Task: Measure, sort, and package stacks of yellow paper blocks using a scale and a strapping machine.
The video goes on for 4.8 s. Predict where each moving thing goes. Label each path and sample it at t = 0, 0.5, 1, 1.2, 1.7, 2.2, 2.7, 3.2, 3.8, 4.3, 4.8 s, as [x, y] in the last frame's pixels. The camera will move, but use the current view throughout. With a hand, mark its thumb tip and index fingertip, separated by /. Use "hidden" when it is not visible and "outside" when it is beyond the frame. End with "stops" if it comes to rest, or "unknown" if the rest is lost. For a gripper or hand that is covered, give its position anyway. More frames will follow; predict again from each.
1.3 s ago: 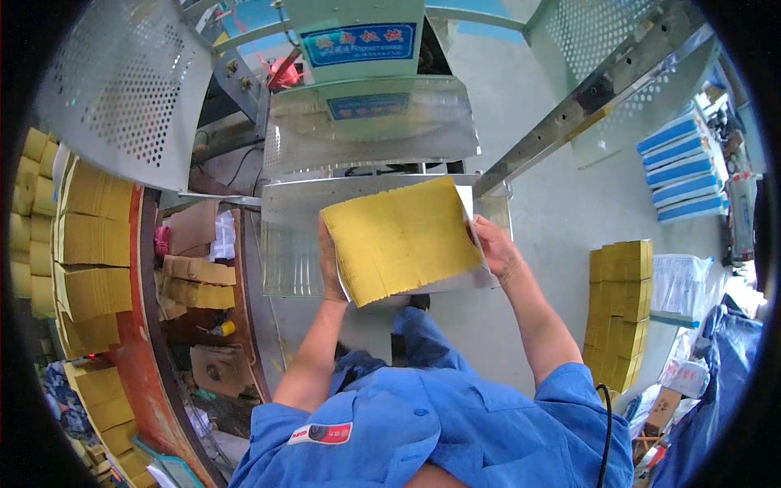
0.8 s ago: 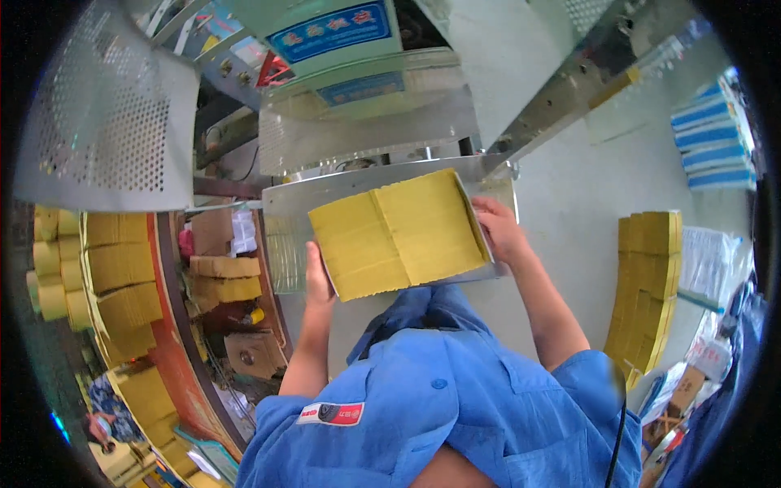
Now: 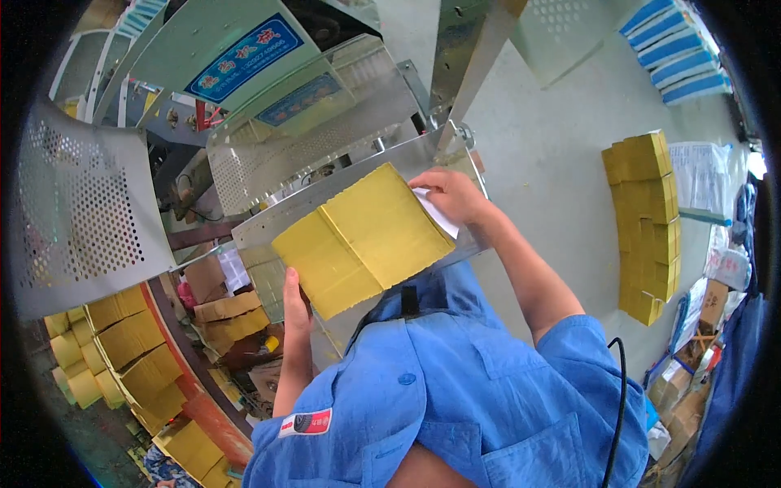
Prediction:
stack of yellow paper: [362, 240] [360, 241] [349, 206] [364, 195] [372, 185] [356, 191] [380, 182] [375, 219] [374, 221] [377, 222] [353, 152]
left hand: [290, 271]/[306, 257] [286, 272]/[303, 260] [336, 273]/[329, 254] [353, 256]/[351, 244] [369, 242]/[363, 232] [368, 240]/[359, 227] [364, 237]/[359, 227] [329, 231]/[330, 229] [298, 233]/[317, 233] [306, 234]/[333, 213] [299, 160]/[309, 144]
right hand: [432, 196]/[414, 188] [419, 205]/[411, 192] [426, 187]/[408, 167] [434, 183]/[425, 159] [465, 191]/[460, 171] [346, 223]/[322, 150] [471, 188]/[468, 160] [423, 200]/[438, 192] [447, 182]/[436, 182] [446, 186]/[431, 170] [412, 127]/[403, 116]

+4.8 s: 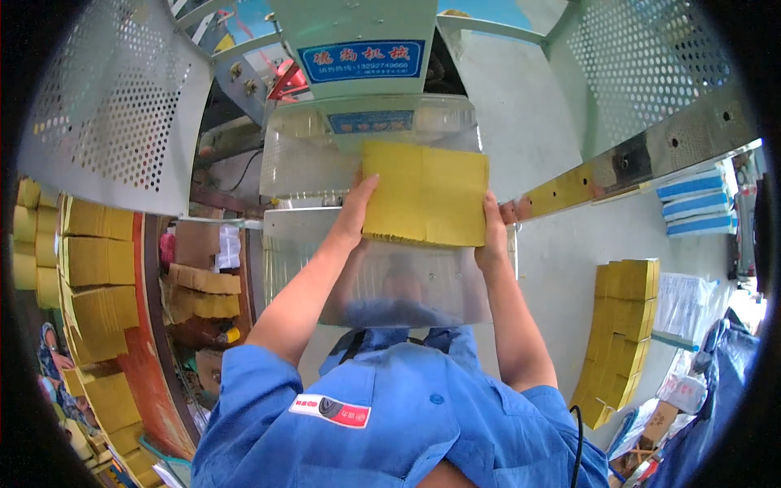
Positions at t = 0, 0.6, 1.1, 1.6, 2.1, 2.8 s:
stack of yellow paper: [425, 194] [417, 197] [419, 194] [422, 191] [398, 242] [394, 266]
left hand: [376, 178]/[385, 167] [370, 194]/[371, 178] [374, 187]/[373, 178] [383, 181]/[387, 177] [343, 251]/[355, 248] [343, 286]/[337, 285]
right hand: [487, 195]/[476, 181] [482, 192]/[469, 178] [481, 186]/[465, 181] [478, 189]/[466, 180] [458, 227]/[447, 223] [462, 248]/[457, 244]

